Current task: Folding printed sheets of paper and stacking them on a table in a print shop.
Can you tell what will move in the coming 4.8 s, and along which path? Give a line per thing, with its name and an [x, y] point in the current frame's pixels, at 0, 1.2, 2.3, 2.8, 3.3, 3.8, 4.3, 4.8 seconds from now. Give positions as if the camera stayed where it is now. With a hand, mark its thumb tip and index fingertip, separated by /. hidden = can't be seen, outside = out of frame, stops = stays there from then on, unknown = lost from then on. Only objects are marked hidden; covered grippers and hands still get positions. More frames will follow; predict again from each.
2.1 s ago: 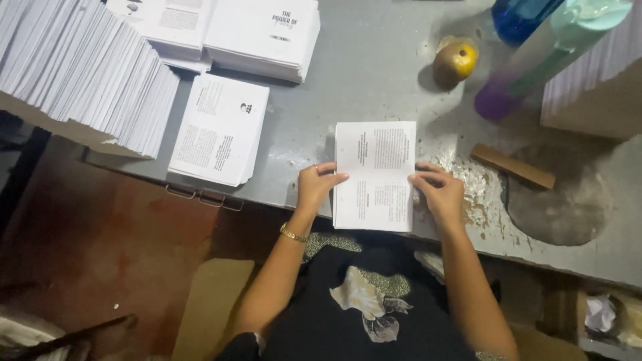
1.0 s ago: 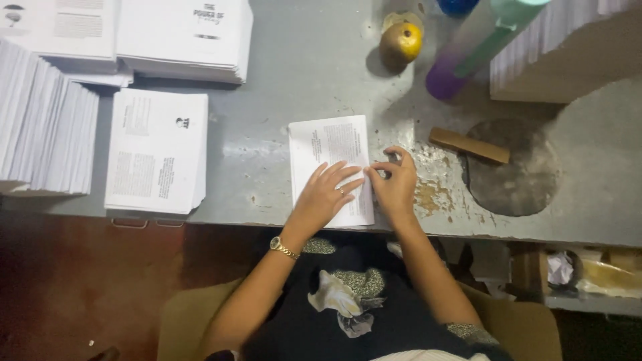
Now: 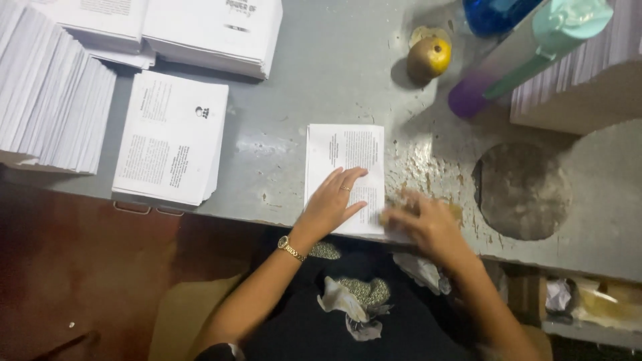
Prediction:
wooden block: [425, 214] [418, 137] [427, 136] stops
printed paper sheet: [345, 178] [343, 190] [497, 203] [502, 215] stops
printed paper sheet: [171, 137] [171, 137] [191, 139] [372, 199] [363, 198] [356, 206] [392, 193] [369, 198]
left hand: [365, 205]/[364, 170] [351, 205]/[357, 185] [176, 182]/[171, 181] [376, 292]/[391, 287] [371, 247]/[371, 232] [336, 185]/[324, 159] [406, 221]/[401, 187] [390, 221]/[391, 183]
right hand: [398, 222]/[384, 213] [370, 158]/[382, 129] [508, 226]/[499, 217] [384, 245]/[370, 234] [378, 235]/[394, 204] [370, 262]/[365, 230] [417, 226]/[408, 238] [399, 233]/[393, 216]

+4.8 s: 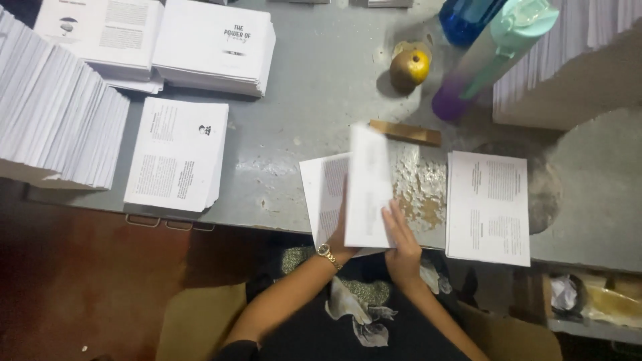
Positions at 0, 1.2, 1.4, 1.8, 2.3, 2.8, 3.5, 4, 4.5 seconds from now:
printed paper sheet: [361, 198] [345, 214] [335, 218] [345, 212] [341, 214] [342, 219] [346, 230] [346, 225] [347, 185]
left hand: [382, 218]/[381, 181] [320, 217]/[327, 206] [312, 217]/[312, 204] [314, 216]/[313, 203] [318, 223]/[309, 214] [313, 230]/[308, 224] [312, 235]/[307, 225] [309, 230]/[304, 223] [322, 188]/[308, 175]
right hand: [390, 228]/[383, 211] [382, 240]/[368, 228] [368, 262]/[344, 240] [366, 223]/[377, 195] [374, 231]/[383, 204] [391, 230]/[390, 234] [400, 248]/[396, 252] [400, 235]/[397, 241] [384, 185]/[385, 179]

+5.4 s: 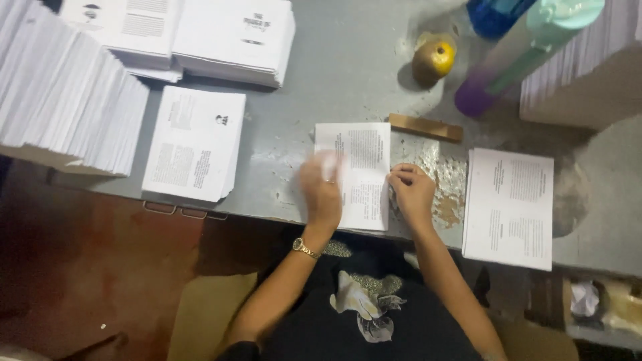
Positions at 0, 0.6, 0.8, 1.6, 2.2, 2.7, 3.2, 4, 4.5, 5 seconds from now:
wooden block: [425, 127] [425, 127] [425, 127] [422, 157] [422, 225] [420, 198] [422, 162] [475, 155] [411, 180] [418, 115]
printed paper sheet: [352, 176] [349, 165] [347, 163] [339, 171] [335, 162] [338, 162] [346, 156] [339, 163] [343, 166] [348, 174]
left hand: [342, 176]/[339, 156] [371, 199]/[382, 185] [373, 200]/[381, 184] [370, 200]/[364, 164] [365, 198]/[361, 162] [367, 199]/[362, 161] [369, 199]/[364, 160] [371, 203]/[363, 159] stops
right hand: [388, 178]/[390, 173] [390, 175]/[392, 173] [387, 172]/[389, 173] [408, 161]/[408, 140] [403, 233]/[387, 217] [400, 213]/[386, 199] [407, 159]/[397, 155] [411, 116]/[398, 109] [402, 187]/[407, 180] [402, 129]/[411, 102]

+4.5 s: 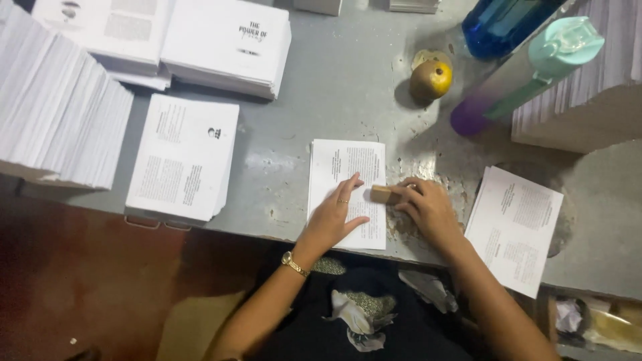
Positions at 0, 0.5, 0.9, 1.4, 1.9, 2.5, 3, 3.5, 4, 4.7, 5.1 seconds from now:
wooden block: [406, 198] [413, 132] [414, 140] stops
printed paper sheet: [347, 194] [354, 204] [381, 210] [552, 251] [535, 245] [541, 249] stops
printed paper sheet: [183, 156] [183, 156] [183, 156] [183, 156] [183, 156] [187, 157] [186, 161] [316, 209] [321, 214] [342, 270] [357, 244]
left hand: [367, 220]/[358, 173] [366, 223]/[358, 174] [352, 212]/[356, 178] [291, 215]/[292, 199] [274, 206]/[277, 193] [175, 185]/[126, 184] [158, 192]/[146, 194] [342, 244]/[354, 231] [328, 240]/[331, 231] [285, 262]/[289, 245] [359, 277]/[382, 269]
right hand: [396, 204]/[402, 196] [397, 144]/[406, 118] [344, 273]/[364, 223] [521, 278]/[519, 260] [464, 278]/[478, 243] [446, 241]/[442, 220] [387, 242]/[386, 220] [388, 239]/[388, 224] [391, 237]/[389, 225] [391, 239]/[391, 230] [403, 245]/[390, 227]

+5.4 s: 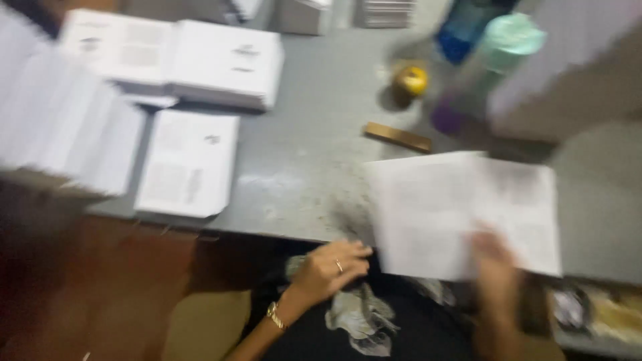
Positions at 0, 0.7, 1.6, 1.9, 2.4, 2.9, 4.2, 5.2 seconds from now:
printed paper sheet: [428, 215] [488, 213] [488, 213] [488, 213] hidden hidden hidden hidden
printed paper sheet: [188, 163] [188, 161] [290, 197] [318, 204] [461, 204] [476, 205] [474, 221] [474, 221]
printed paper sheet: hidden hidden [181, 163] [181, 163] [181, 163] [180, 160] [349, 223] [447, 220]
left hand: [359, 271]/[361, 263] [187, 192]/[148, 190] [308, 235]/[327, 223] [340, 254]/[348, 238] [297, 228]/[295, 225] [177, 189]/[135, 186] [374, 287]/[374, 266] [166, 200]/[146, 196]
right hand: [471, 238]/[474, 234] [402, 215]/[404, 206] [401, 216]/[394, 209] [401, 227]/[393, 233] [472, 225]/[489, 207] [485, 206]/[509, 189] [398, 238]/[406, 224] [378, 228]/[375, 212]

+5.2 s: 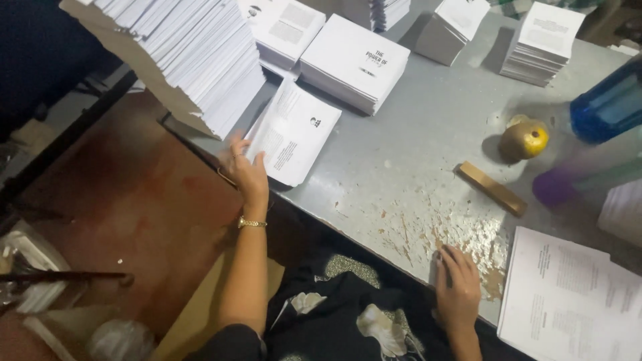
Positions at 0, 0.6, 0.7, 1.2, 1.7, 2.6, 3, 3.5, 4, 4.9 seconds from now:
printed paper sheet: [294, 132] [402, 225] [403, 226] [448, 243] [480, 259] [555, 295] hidden hidden hidden hidden
printed paper sheet: hidden [290, 134] [290, 134] [290, 134] [287, 133] [447, 248] [521, 275] [535, 281] [547, 289] [547, 289]
printed paper sheet: hidden hidden hidden hidden hidden [293, 136] [293, 136] [290, 134] [378, 172] [421, 234]
left hand: [261, 155]/[250, 145] [393, 276]/[411, 273] [395, 276]/[411, 273] [391, 272]/[396, 259] [268, 154]/[235, 142] [407, 299]/[403, 289] [385, 272]/[383, 253] [272, 154]/[241, 142] [332, 208]/[343, 190] [418, 326]/[427, 289]
right hand: [437, 266]/[441, 250] [459, 269]/[449, 271] [441, 280]/[425, 290] [478, 296]/[478, 294] unknown

